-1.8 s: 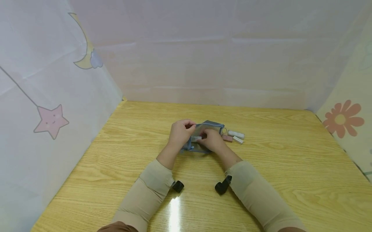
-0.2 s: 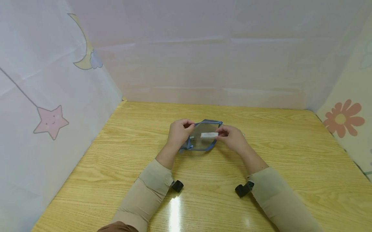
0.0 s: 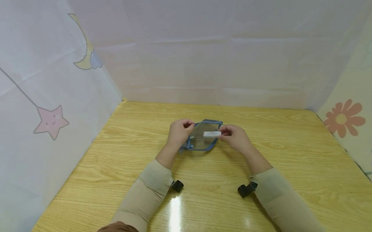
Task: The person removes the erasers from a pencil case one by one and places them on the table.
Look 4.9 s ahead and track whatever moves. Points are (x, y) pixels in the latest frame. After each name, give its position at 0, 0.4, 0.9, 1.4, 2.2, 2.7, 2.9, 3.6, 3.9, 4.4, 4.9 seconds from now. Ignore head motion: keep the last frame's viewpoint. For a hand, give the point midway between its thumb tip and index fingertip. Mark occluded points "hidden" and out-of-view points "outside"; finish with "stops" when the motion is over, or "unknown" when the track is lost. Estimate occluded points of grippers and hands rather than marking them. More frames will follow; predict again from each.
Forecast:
long white eraser: (212, 134) (223, 130) (235, 128) (245, 131) (251, 139) (253, 140) (253, 141) stops
right hand: (223, 135) (233, 131) (246, 129) (256, 131) (262, 138) (264, 140) (263, 141) (262, 144) (263, 141) (252, 135) (237, 137)

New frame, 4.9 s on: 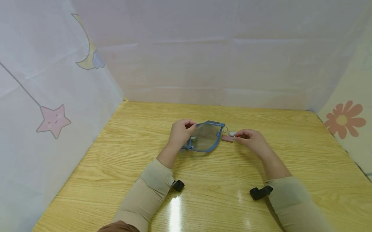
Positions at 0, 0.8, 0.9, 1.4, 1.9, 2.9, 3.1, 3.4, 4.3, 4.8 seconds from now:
right hand: (238, 137) (221, 141) (220, 141) (213, 143) (207, 144) (203, 143) (203, 143) (202, 143) (201, 144) (202, 141)

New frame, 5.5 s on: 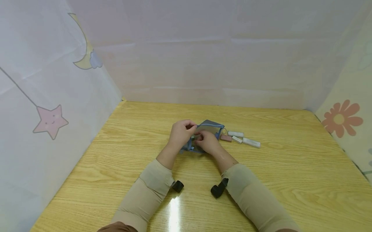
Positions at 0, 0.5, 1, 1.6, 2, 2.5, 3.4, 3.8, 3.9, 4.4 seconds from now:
white eraser with green sleeve: hidden hidden hidden hidden (193, 138) (194, 138) (210, 134) (226, 129) (229, 131) (231, 137)
right hand: (198, 138) (196, 138) (196, 139) (197, 140) (197, 140) (199, 139) (218, 135) (234, 131) (236, 132) (240, 140)

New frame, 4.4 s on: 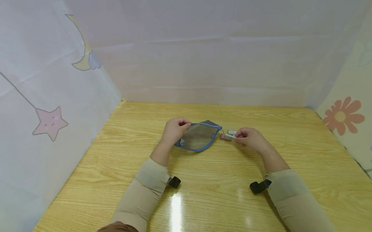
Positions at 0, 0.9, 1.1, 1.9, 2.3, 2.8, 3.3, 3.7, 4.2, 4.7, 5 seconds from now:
right hand: (240, 139) (236, 142) (236, 142) (236, 137) (230, 137) (218, 140) (205, 143) (197, 145) (192, 146) stops

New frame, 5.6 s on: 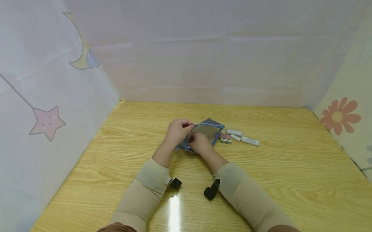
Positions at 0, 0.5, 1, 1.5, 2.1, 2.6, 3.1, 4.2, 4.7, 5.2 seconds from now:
short grey-white eraser: hidden hidden (189, 138) (190, 138) (190, 138) (189, 139) (194, 139) (231, 134) (240, 140) (238, 144)
right hand: (191, 144) (190, 142) (194, 140) (194, 140) (194, 139) (194, 139) (201, 139) (239, 135) (249, 141) (247, 144)

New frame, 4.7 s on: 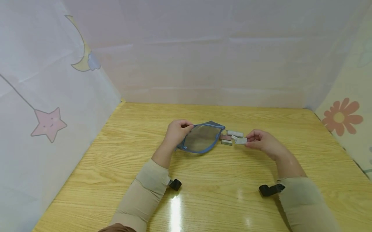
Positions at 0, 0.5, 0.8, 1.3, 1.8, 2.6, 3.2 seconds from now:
blue mesh pencil case: (201, 137) (201, 137) (201, 137) (201, 138) (200, 137) (192, 135) hidden
left hand: (197, 127) (197, 127) (197, 127) (198, 128) (199, 130) (198, 141) unknown

